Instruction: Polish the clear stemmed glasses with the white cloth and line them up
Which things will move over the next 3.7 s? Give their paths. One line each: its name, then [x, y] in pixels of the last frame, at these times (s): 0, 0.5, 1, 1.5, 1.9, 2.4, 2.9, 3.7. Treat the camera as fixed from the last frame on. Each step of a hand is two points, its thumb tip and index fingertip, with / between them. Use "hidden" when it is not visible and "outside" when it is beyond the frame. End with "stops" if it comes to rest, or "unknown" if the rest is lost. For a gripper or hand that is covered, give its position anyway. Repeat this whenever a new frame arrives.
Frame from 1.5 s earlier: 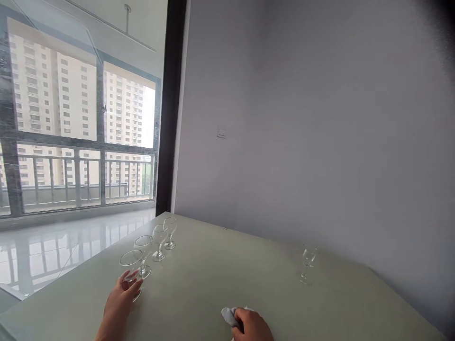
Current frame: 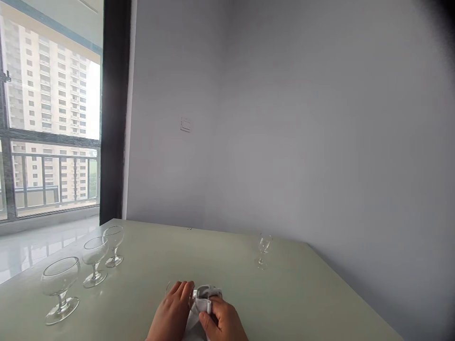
white cloth: [199, 313] [198, 319] [204, 320] [205, 318] [218, 323] [204, 313] [207, 312] [229, 330]
clear stemmed glass: [199, 296] [199, 302] [204, 298] [208, 291] [206, 320] [206, 291] [209, 291] [210, 331]
left hand: [189, 296]/[195, 292] [187, 305]/[197, 299] [190, 296]/[201, 287] [192, 294]/[202, 286] [198, 332]/outside [190, 291]/[201, 286] [194, 295]/[202, 289] outside
right hand: [201, 315]/[197, 317] outside/[190, 316] [207, 313]/[204, 308] [216, 296]/[212, 303] outside/[216, 313] [213, 296]/[213, 306] [216, 301]/[216, 305] outside

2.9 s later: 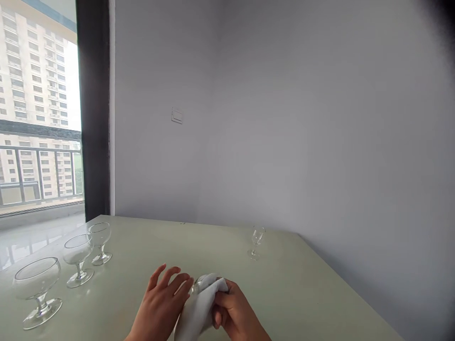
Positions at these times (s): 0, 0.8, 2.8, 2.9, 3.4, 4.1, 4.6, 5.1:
white cloth: [199, 307] [221, 323] hidden [214, 287] [214, 294] [206, 293] [192, 321] [190, 322]
clear stemmed glass: [201, 286] [201, 326] [199, 291] [198, 282] [189, 282] [176, 270] stops
left hand: [186, 290]/[195, 283] outside [189, 290]/[197, 321] [185, 289]/[195, 304] [193, 288]/[196, 291] [181, 276]/[190, 276] [180, 275]/[190, 282] [182, 278]/[189, 280]
right hand: [208, 295]/[209, 299] outside/[224, 338] unknown

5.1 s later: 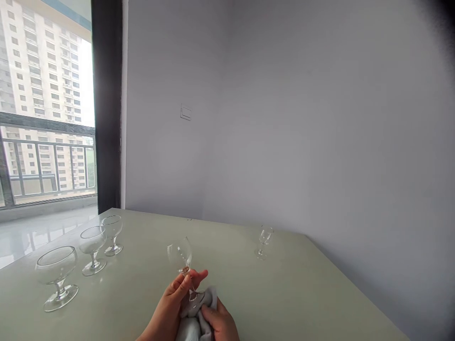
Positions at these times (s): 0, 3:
white cloth: [198, 317] [208, 307]
clear stemmed glass: [184, 266] [281, 242]
left hand: [190, 274]/[196, 276] [200, 301]/[208, 290]
right hand: [201, 305]/[196, 297] [225, 291]/[228, 300]

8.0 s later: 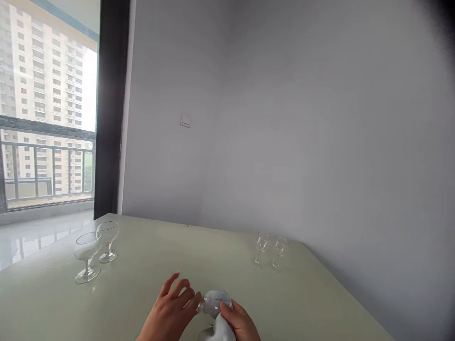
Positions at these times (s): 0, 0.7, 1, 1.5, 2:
clear stemmed glass: [213, 304] [210, 306] [207, 307] [206, 312] [201, 329]
left hand: [196, 304]/[201, 298] [198, 309]/[204, 298] [198, 316]/[201, 308] [197, 318]/[198, 312] [191, 336]/outside
right hand: [222, 300]/[212, 305] [220, 305]/[209, 304] [210, 319]/[207, 319] outside/[206, 326] outside

